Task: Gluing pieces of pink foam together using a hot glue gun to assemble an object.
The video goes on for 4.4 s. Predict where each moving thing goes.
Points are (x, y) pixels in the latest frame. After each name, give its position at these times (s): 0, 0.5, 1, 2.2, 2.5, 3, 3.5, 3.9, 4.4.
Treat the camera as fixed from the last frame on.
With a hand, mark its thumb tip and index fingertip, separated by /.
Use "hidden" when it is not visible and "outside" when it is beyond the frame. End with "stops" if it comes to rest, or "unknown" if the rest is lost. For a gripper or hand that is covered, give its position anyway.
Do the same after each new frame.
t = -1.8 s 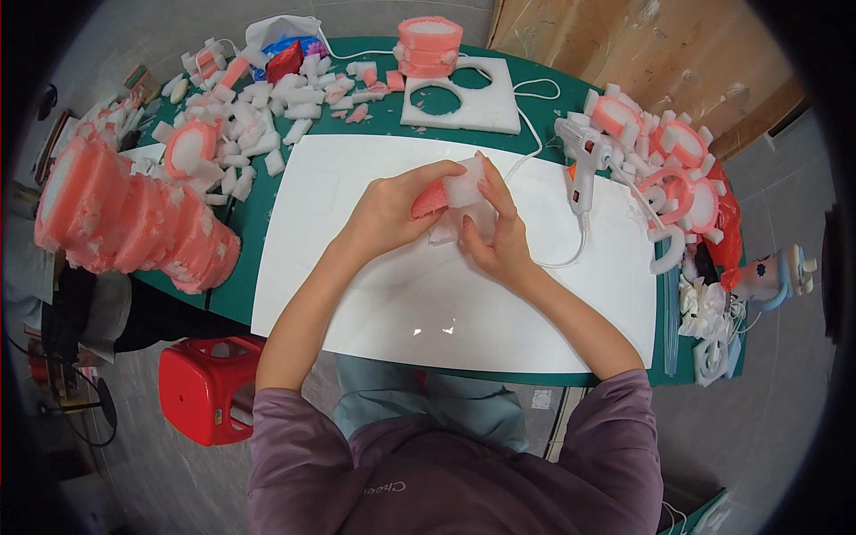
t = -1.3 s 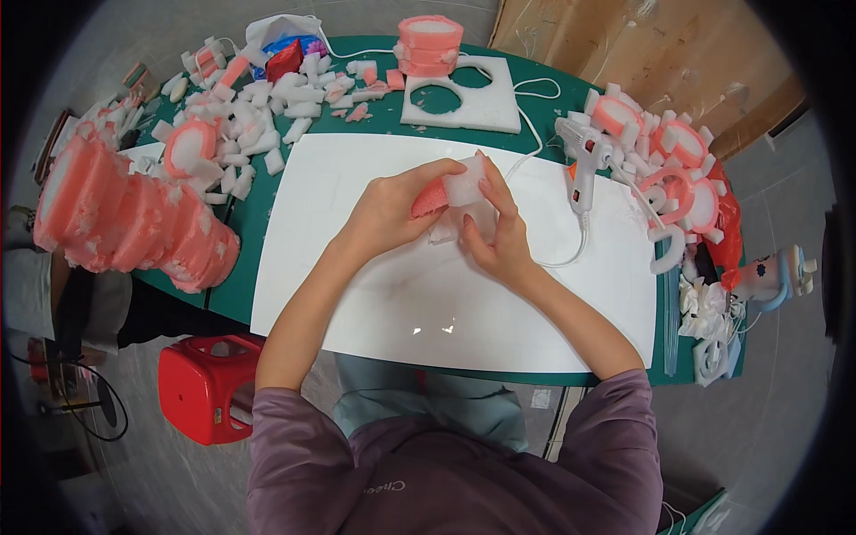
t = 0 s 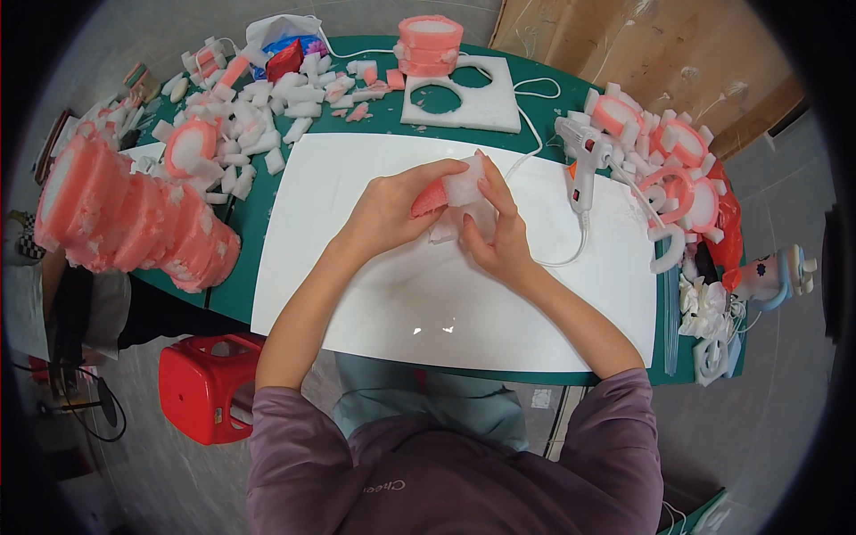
left hand: (441, 209)/(458, 163) (443, 209)/(458, 165) (441, 210)/(458, 165) (439, 212)/(448, 146) (442, 209)/(457, 151) (438, 211)/(451, 155) (440, 211)/(453, 154) (439, 209)/(461, 162) (440, 210)/(460, 161)

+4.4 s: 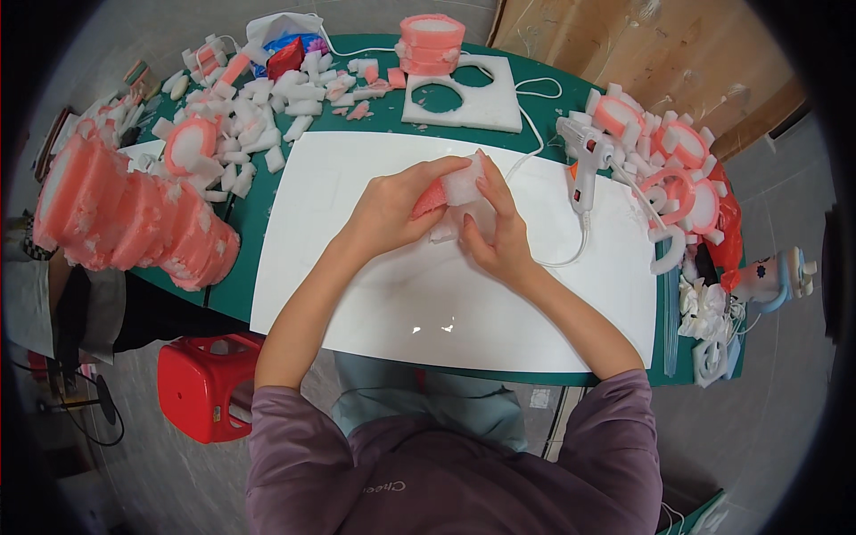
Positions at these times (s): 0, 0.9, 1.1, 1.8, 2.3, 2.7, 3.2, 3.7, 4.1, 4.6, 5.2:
left hand: (440, 209)/(461, 161) (438, 211)/(458, 159) (437, 211)/(456, 159) (439, 211)/(461, 160) (444, 212)/(462, 157) (416, 215)/(407, 130) unknown

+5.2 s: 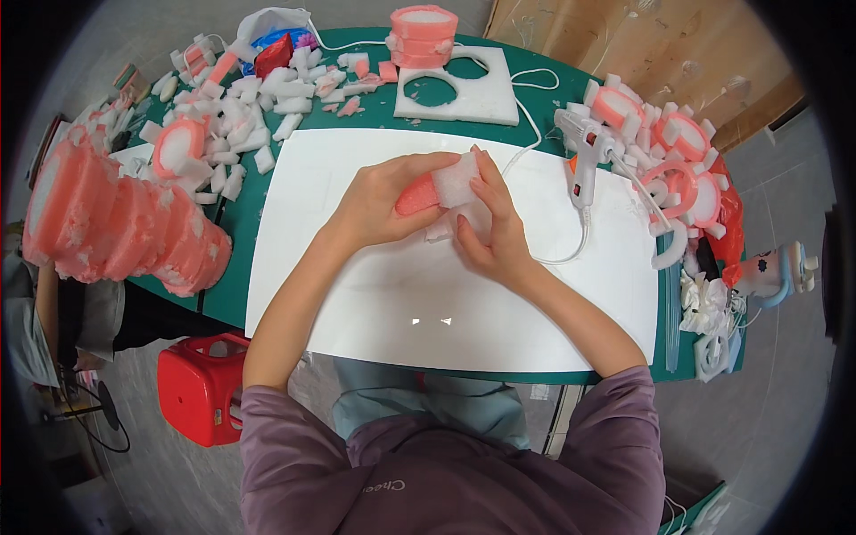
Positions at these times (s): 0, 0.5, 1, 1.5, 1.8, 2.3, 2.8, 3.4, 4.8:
left hand: (439, 212)/(450, 157) (439, 214)/(443, 160) (431, 206)/(452, 157) (430, 208)/(446, 161) (429, 208)/(449, 154) (430, 209)/(448, 154) (431, 209)/(448, 151) (455, 212)/(470, 155) (455, 206)/(469, 152)

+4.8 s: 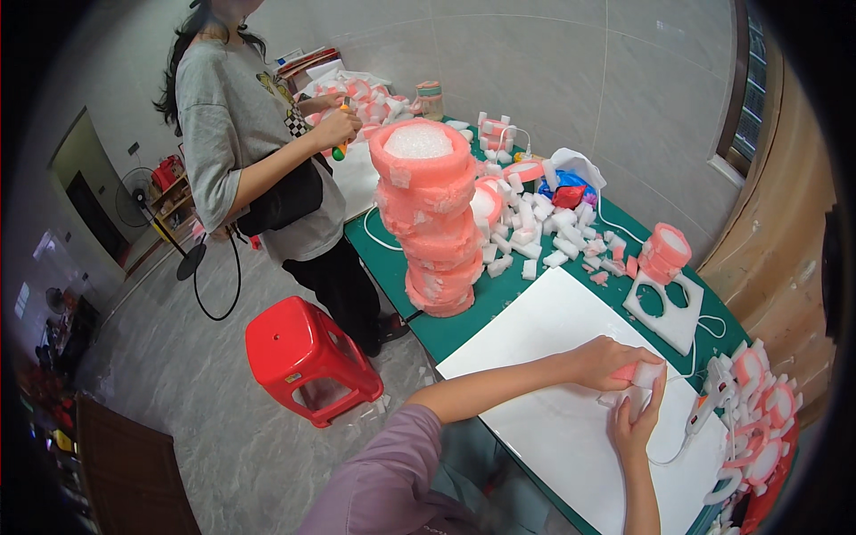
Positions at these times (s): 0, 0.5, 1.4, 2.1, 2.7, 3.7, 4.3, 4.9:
pink foam ring with white center and white tabs: (633, 380) (633, 380) (635, 377) (631, 373) (634, 375) (633, 377) (633, 369) (634, 359)
left hand: (627, 389)/(657, 360) (623, 389)/(655, 364) (631, 388)/(660, 361) (628, 386)/(653, 356) (631, 388)/(659, 357) (633, 392)/(660, 363) (625, 385)/(653, 353) (634, 369)/(658, 319)
right hand: (632, 400)/(657, 375) (632, 399)/(658, 374) outside (551, 468)/(546, 460) (489, 484)/(482, 471) (472, 508)/(462, 479) (474, 380)/(458, 332) (581, 425)/(574, 405)

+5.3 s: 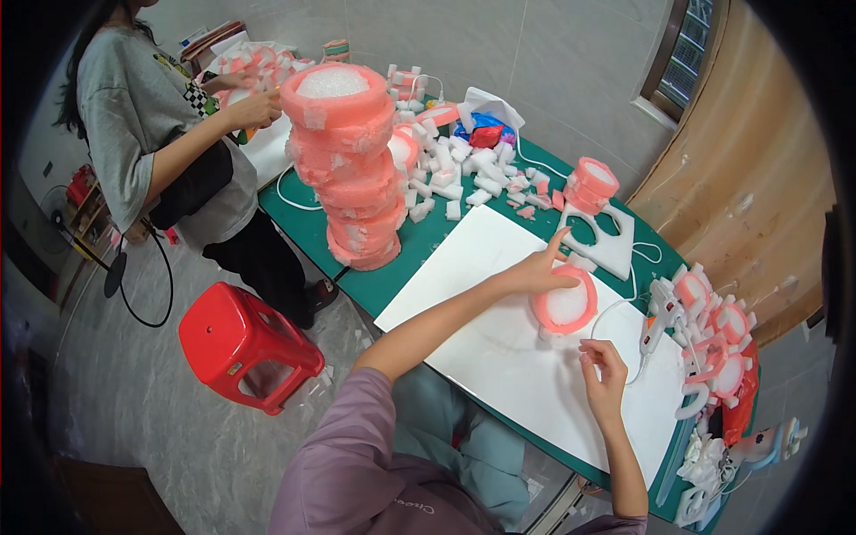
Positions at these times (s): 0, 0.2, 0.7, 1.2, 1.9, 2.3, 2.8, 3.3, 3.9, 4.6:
left hand: (572, 285)/(568, 228) (578, 255)/(574, 209) unknown

